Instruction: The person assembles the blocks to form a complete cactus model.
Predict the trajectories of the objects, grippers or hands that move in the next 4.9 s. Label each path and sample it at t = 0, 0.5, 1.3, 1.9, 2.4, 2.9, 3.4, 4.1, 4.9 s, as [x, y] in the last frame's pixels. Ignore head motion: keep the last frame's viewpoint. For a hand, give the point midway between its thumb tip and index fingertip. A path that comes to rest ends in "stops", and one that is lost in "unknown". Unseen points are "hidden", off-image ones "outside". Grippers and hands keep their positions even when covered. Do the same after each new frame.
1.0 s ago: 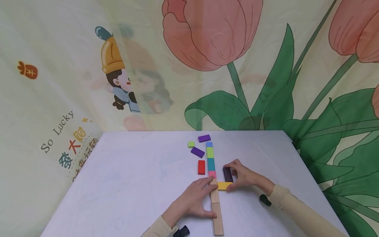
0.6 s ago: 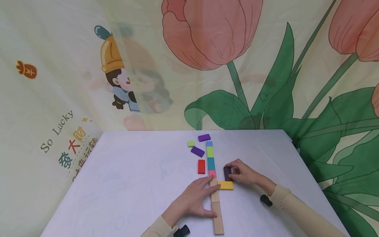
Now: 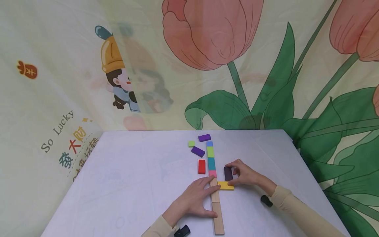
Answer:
red rectangular block: [202, 167] [202, 167] [202, 167] [202, 167] [202, 167] [202, 167] [198, 167] [228, 156] [228, 160]
right hand: [225, 176] [225, 175] [227, 172] [228, 172] [226, 165] [201, 166] [196, 164] [226, 150] [226, 156]

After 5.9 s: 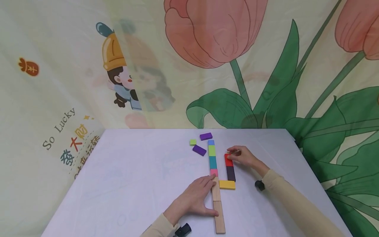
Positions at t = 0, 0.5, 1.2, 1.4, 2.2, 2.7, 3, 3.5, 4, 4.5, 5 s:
purple rectangular block: [199, 150] [199, 150] [199, 150] [201, 151] [204, 170] stops
purple rectangular block: [206, 136] [206, 136] [206, 136] [206, 136] [206, 136] [206, 136] [206, 136] [206, 136] [205, 136] [195, 138] [196, 157]
left hand: [217, 198] [218, 198] [200, 151] [200, 150] [203, 172] [204, 172] [205, 167] [197, 139] [202, 136] [191, 133] [193, 152]
right hand: [226, 155] [228, 167] stops

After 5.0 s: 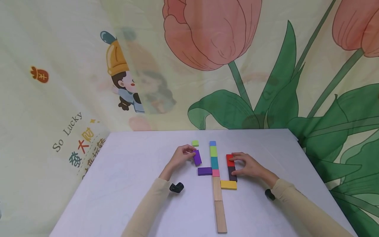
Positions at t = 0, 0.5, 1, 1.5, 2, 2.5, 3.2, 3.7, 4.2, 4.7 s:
left hand: [195, 152] [197, 156] [198, 158] [201, 162] [201, 166] [202, 166] [198, 162] [195, 154] [193, 143] [193, 144]

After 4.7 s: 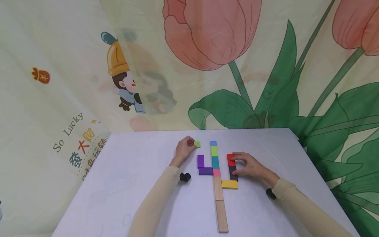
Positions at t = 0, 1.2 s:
small lime green block: [197, 144] [200, 152]

